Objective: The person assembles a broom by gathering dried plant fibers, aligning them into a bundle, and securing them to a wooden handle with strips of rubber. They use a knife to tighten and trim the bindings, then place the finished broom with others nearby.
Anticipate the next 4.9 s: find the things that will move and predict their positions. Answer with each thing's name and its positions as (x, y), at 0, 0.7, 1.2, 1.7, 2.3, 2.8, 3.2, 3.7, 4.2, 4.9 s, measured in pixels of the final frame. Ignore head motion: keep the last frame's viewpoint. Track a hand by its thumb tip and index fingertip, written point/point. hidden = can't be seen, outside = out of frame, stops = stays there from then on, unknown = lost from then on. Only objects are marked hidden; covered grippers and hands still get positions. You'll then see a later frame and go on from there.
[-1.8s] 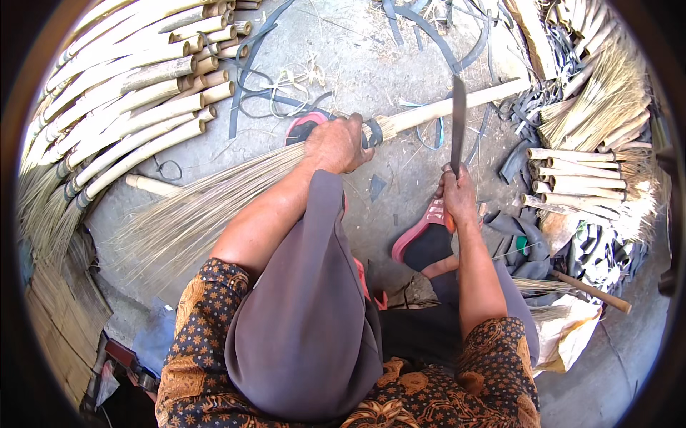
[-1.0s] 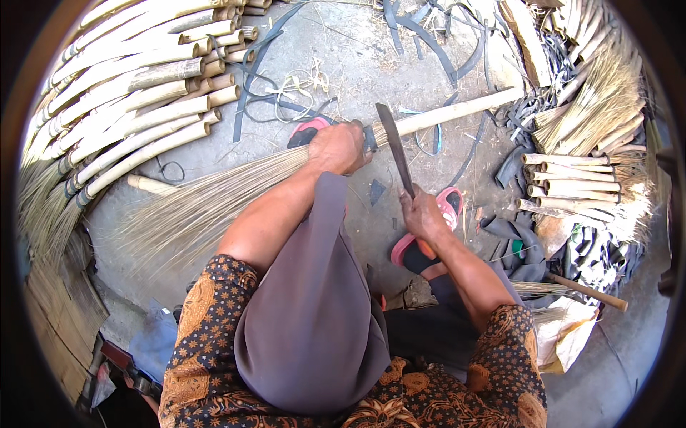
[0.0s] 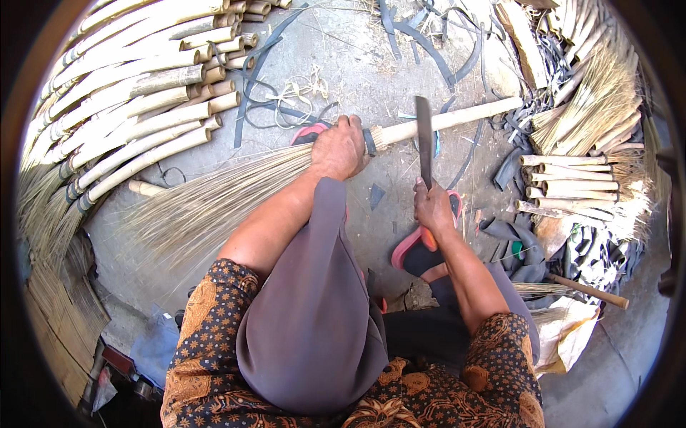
large knife with orange handle: (426, 169) (399, 176) (398, 180) (415, 171) (398, 174) (415, 171) (396, 177) (392, 177) (393, 177) (411, 170)
right hand: (412, 185)/(412, 194) (397, 190)/(406, 196) (403, 189)/(406, 195) (403, 187)/(408, 192) (401, 187)/(406, 191) (407, 186)/(412, 191) (398, 194)/(404, 195) (393, 195)/(399, 200) (395, 193)/(401, 196) (405, 187)/(411, 191)

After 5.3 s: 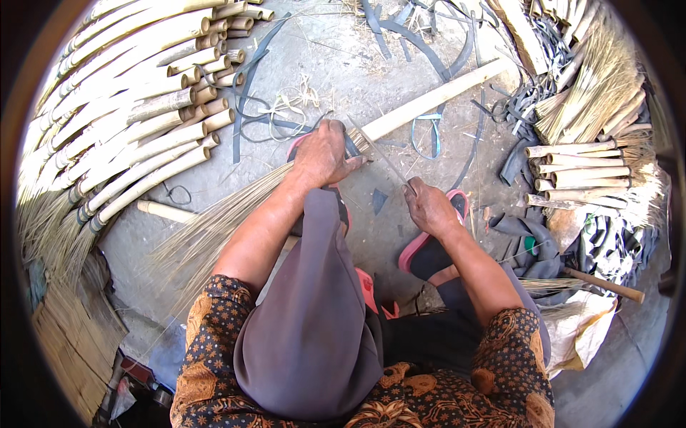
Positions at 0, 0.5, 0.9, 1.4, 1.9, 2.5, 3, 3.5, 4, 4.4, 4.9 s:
fiber broom with bamboo handle: (332, 153) (333, 154) (324, 151) (318, 155) (343, 163) (349, 155) (348, 154) (342, 143) (339, 144) (340, 142) (332, 146)
large knife with orange handle: (398, 174) (395, 172) (425, 151) (441, 142) stops
black rubber strip: (350, 147) (350, 147) (350, 147) (320, 140) (363, 149) (401, 162) (423, 164) (476, 208) (464, 167) (463, 169) (364, 141)
left hand: (362, 155)/(336, 128) (366, 160)/(343, 146) (343, 157)/(320, 129) (329, 178)/(309, 135) (349, 179)/(343, 153) (351, 172)/(341, 138) (349, 177)/(338, 154) (344, 172)/(331, 137) (342, 172)/(324, 140) (343, 165)/(328, 137) (322, 168)/(319, 133)
right hand: (404, 190)/(412, 193) (402, 187)/(410, 190) (411, 167)/(425, 157) (331, 152)/(327, 140) (418, 165)/(416, 158) (440, 181)/(442, 176) (477, 197)/(478, 190) (512, 248)/(517, 245) (472, 138)/(480, 145) (467, 133)/(465, 134) (364, 137)/(365, 131)

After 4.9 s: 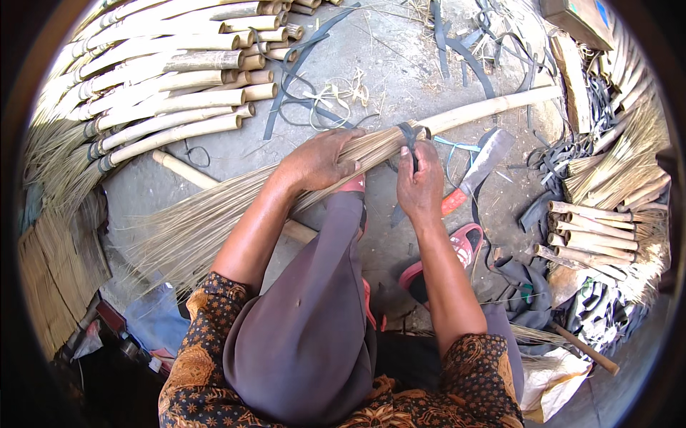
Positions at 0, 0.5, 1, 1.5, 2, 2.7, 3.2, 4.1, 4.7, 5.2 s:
fiber broom with bamboo handle: (370, 150) (362, 151) (362, 151) (363, 152) (358, 154) (361, 151) (359, 152) (383, 176) (381, 171) (386, 189)
black rubber strip: (415, 160) (397, 125) (393, 127) (394, 126) (392, 137) (389, 158) (391, 156) (398, 180) (401, 175) (406, 190)
left hand: (355, 169)/(360, 133) (338, 181)/(343, 165) (341, 182)/(337, 167) (340, 174)/(332, 168) (342, 176)/(331, 146) (360, 152)/(360, 141) (364, 154)/(363, 139) (386, 200)/(383, 171) (384, 189)/(382, 159) (395, 201)/(395, 197)
right hand: (405, 151)/(407, 144) (398, 137)/(400, 126) (395, 138)/(398, 125) (395, 139)/(399, 127) (380, 145)/(395, 125) (394, 167)/(383, 177) (401, 167)/(386, 177) (411, 197)/(417, 187) (405, 175)/(398, 185) (412, 201)/(406, 205)

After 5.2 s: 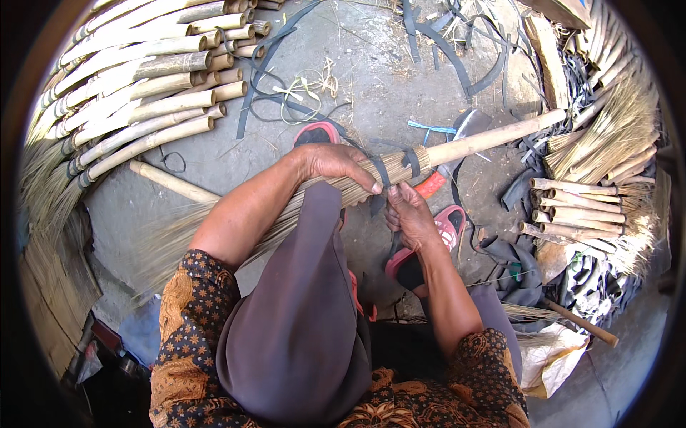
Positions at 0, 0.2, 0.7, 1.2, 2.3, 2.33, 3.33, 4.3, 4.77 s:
fiber broom with bamboo handle: (362, 177) (358, 168) (355, 162) (347, 151) (352, 133) (354, 134) (362, 166) (366, 152) (367, 150)
black rubber strip: (383, 177) (380, 168) (376, 158) (366, 150) (376, 169) (377, 171) (380, 162) (374, 150) (373, 148)
left hand: (372, 188)/(373, 184) (374, 194)/(368, 161) (364, 185)/(363, 142) (351, 161)/(343, 138) (373, 152)/(356, 133) (375, 154)/(360, 137) (382, 185)/(365, 158) (380, 165)/(361, 145) (380, 163)/(362, 149)
right hand: (389, 187)/(384, 192) (385, 171)/(382, 180) (381, 164)/(374, 176) (370, 159)/(366, 177) (402, 236)/(407, 246) (402, 232)/(408, 242) (388, 142)/(391, 133) (374, 171)/(378, 172) (371, 170)/(385, 169)

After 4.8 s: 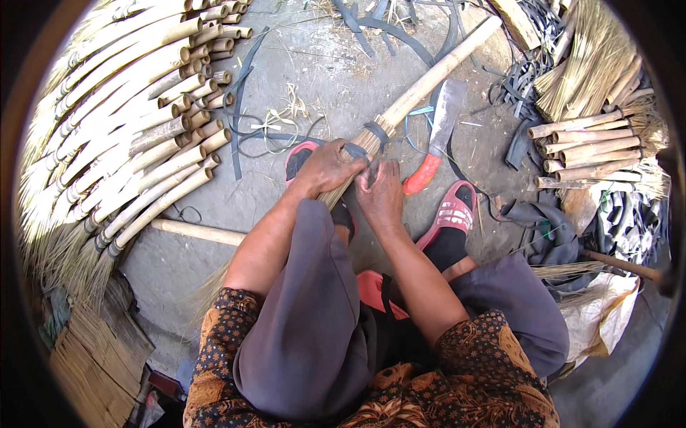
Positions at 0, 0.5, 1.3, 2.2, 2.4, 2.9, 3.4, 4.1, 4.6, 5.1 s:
fiber broom with bamboo handle: (354, 155) (355, 154) outside outside outside outside (209, 1) outside stops
left hand: (368, 164)/(351, 156) (358, 177)/(349, 147) unknown
right hand: (363, 173)/(376, 168) (395, 160)/(402, 131) (385, 157)/(451, 105) (396, 152)/(449, 34) (353, 168)/(369, 61) (413, 214)/(431, 190) (382, 179)/(395, 170) outside (493, 91)/(493, 75) (540, 235)/(538, 230)

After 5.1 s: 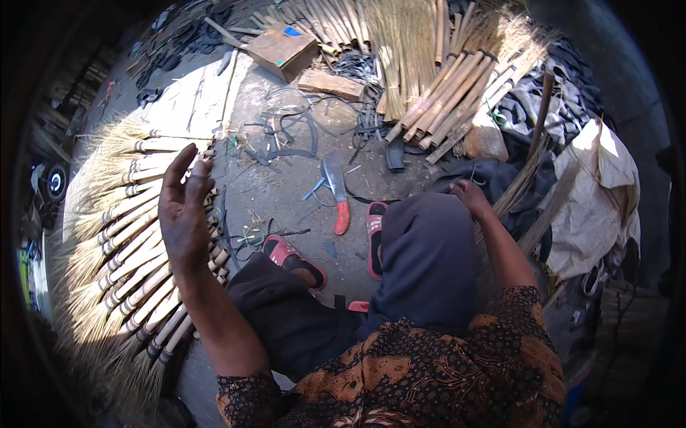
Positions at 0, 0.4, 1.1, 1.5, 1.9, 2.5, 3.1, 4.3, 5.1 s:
bundle of dried fibers: hidden (538, 238) (538, 238) (537, 248) (541, 250) (549, 243) (557, 239) (441, 57) (234, 144)
left hand: (198, 166)/(194, 150) (176, 182)/(175, 176) (174, 206)/(173, 205) (180, 200)/(179, 200) (182, 199)/(180, 199) (183, 204)/(182, 202) (182, 206)/(181, 202) (413, 139)/(404, 120) (297, 183)/(292, 187)
right hand: (451, 186)/(454, 186) (474, 274)/(476, 277) (489, 268)/(499, 273) (496, 271)/(496, 274) (501, 268)/(502, 273) (511, 263)/(515, 269) (521, 260)/(521, 267) (405, 73)/(393, 66) (288, 160)/(285, 126)

